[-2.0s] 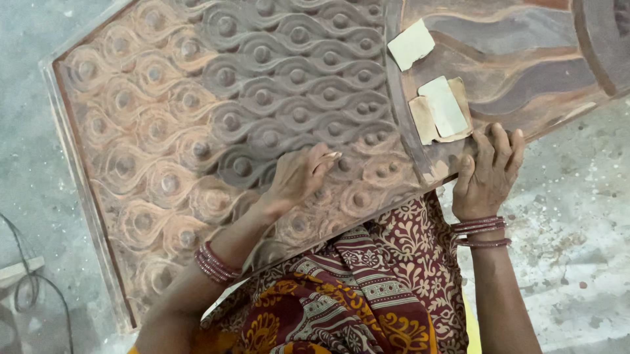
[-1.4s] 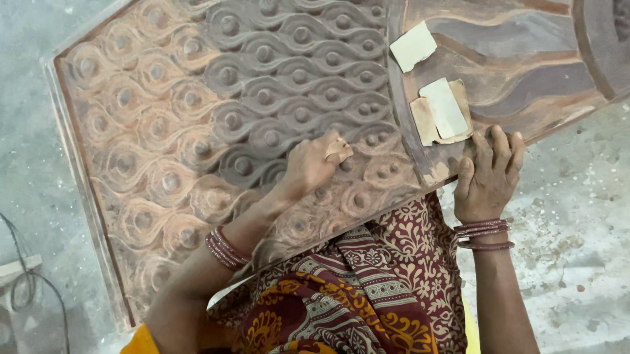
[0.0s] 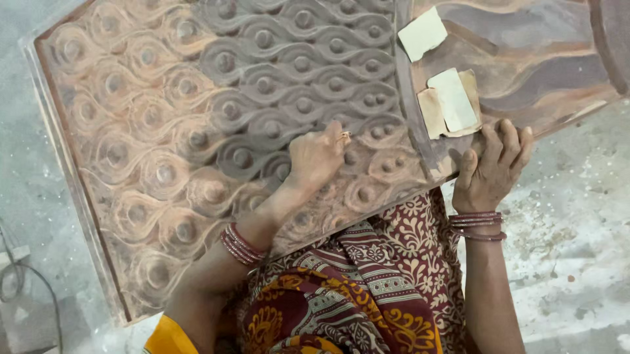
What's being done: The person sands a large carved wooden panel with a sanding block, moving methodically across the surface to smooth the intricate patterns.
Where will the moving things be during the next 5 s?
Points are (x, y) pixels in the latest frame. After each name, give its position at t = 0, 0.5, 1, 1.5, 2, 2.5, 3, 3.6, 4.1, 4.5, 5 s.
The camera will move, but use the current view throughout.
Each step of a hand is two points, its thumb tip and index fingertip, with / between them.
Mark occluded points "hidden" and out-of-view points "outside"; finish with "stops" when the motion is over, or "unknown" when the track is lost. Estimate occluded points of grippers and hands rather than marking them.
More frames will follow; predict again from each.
small folded piece of sandpaper: (345, 136) (330, 160) (349, 133) (348, 139) (353, 146) (358, 139) (348, 138) (353, 146) (354, 146) (350, 143) (350, 149)
left hand: (334, 143)/(326, 145) (336, 147)/(326, 149) (334, 137)/(335, 127) (348, 138)/(338, 138) (349, 138)/(346, 127) (342, 151)/(345, 143) (347, 140)/(338, 134) (345, 144)/(347, 140) (347, 154)/(345, 151) (340, 145)/(347, 142) (345, 148)/(347, 145)
right hand: (468, 154)/(483, 132) (458, 154)/(485, 130) (454, 156)/(483, 130) (456, 154)/(490, 126) (511, 143)/(553, 97) (479, 122)/outside (446, 163)/(470, 134) (448, 163)/(464, 136) (452, 161)/(465, 133) (452, 156)/(464, 129) (452, 155)/(463, 129)

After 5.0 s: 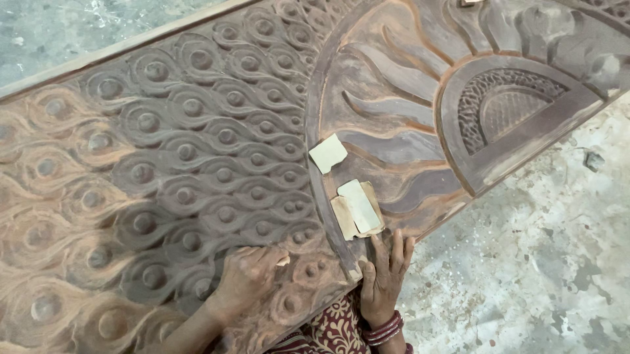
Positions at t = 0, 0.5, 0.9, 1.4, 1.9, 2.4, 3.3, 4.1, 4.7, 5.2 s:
left hand: (278, 260)/(280, 257) (281, 257)/(278, 256) (279, 256)/(279, 255) (275, 258)/(279, 257) (276, 265)/(276, 259) (275, 268)/(277, 260) (271, 268)/(271, 261) (283, 265)/(270, 258) (278, 271)/(268, 263) (277, 248)/(267, 251)

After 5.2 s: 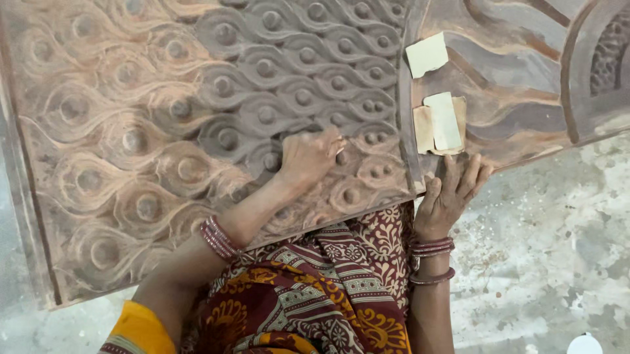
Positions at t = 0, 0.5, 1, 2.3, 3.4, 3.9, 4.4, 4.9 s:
small folded piece of sandpaper: (341, 145) (356, 141) (360, 135) (356, 167) (349, 168) (349, 164) (345, 171) (351, 174)
left hand: (347, 139)/(336, 139) (341, 149)/(345, 143) (343, 140)/(347, 136) (357, 159)/(358, 154) (352, 166)/(343, 165) (339, 169)/(341, 157) (346, 164)/(343, 157) (343, 183)/(349, 166)
right hand: (438, 179)/(448, 156) (437, 179)/(449, 157) (438, 177)/(450, 155) (442, 182)/(452, 159) (442, 179)/(453, 158) (389, 272)/(401, 244) (377, 266)/(399, 238) (369, 264)/(399, 237)

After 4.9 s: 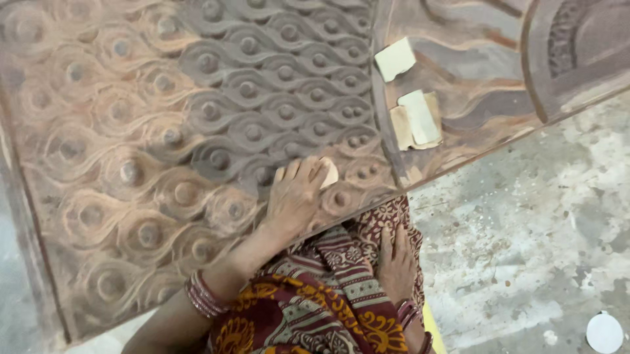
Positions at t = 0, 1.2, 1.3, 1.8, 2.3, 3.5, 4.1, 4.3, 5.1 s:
small folded piece of sandpaper: (328, 172) (336, 165) (334, 184) (341, 179) (339, 183) (327, 197) (330, 179) (343, 180) (332, 168)
left hand: (322, 182)/(325, 165) (331, 193)/(330, 172) (330, 190)/(333, 170) (329, 195)/(336, 174) (338, 197)/(330, 180) (322, 205)/(325, 192) (332, 181)/(326, 169) (337, 186)/(338, 172) (329, 171)/(331, 162)
right hand: (364, 258)/(388, 227) (353, 236)/(367, 213) (357, 257)/(359, 236) (438, 243)/(441, 226) (416, 208)/(417, 201) (428, 236)/(432, 231) (447, 274)/(451, 259) (441, 265)/(444, 253) (559, 245)/(522, 197)

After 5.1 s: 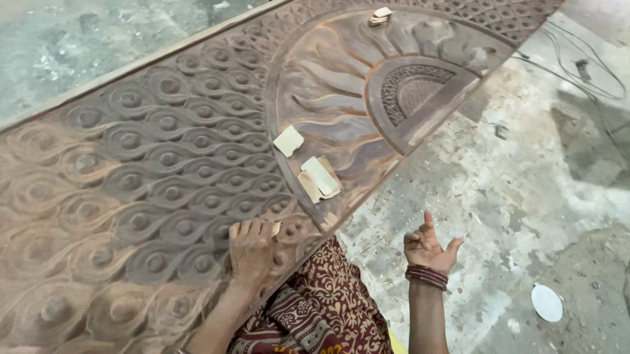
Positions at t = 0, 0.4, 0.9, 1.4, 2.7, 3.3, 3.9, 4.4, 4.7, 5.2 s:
small folded piece of sandpaper: (275, 229) (284, 234) (283, 234) (282, 242) (268, 241) (264, 220) (273, 225) (274, 226) (275, 220) (273, 241)
left hand: (274, 233)/(273, 224) (286, 244)/(280, 229) (280, 236)/(276, 227) (272, 252)/(276, 236) (269, 255)/(269, 233) (269, 222)/(262, 210) (273, 243)/(272, 222) (279, 252)/(276, 223) (279, 257)/(274, 224) (280, 246)/(275, 218)
right hand: (468, 242)/(428, 214) (445, 251)/(406, 222) (436, 248)/(396, 225) (526, 256)/(463, 216) outside (249, 312)/(241, 335) (249, 317)/(244, 336) (254, 316)/(251, 331) (259, 316)/(255, 330) (266, 312)/(256, 313)

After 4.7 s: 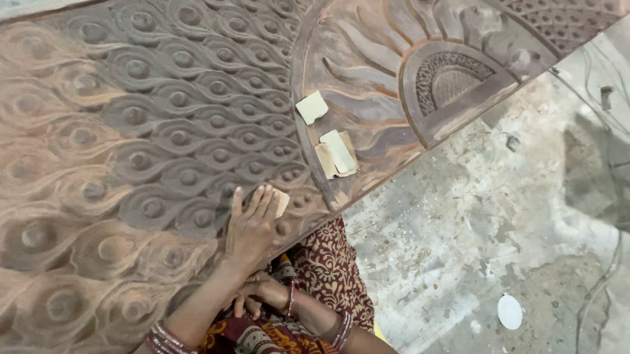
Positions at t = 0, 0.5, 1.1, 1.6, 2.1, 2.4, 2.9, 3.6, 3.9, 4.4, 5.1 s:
small folded piece of sandpaper: (280, 203) (276, 225) (280, 212) (273, 215) (275, 209) (275, 209) (275, 209) (278, 203) (275, 214) (282, 204) (271, 228)
left hand: (272, 238)/(272, 204) (275, 227)/(274, 198) (272, 232)/(276, 201) (272, 233)/(274, 204) (272, 231)/(274, 201) (280, 232)/(274, 200) (282, 230)/(276, 199) (270, 223)/(275, 195) (279, 227)/(277, 198) (276, 225)/(279, 198) (270, 246)/(272, 221)
right hand: (240, 294)/(234, 308) (248, 291)/(237, 290) (245, 289)/(238, 299) (245, 295)/(234, 298) (243, 300)/(238, 304) (246, 301)/(240, 305) (244, 298)/(239, 304) (242, 295)/(237, 306) (246, 295)/(243, 303) (249, 299)/(244, 306) (255, 299)/(254, 302)

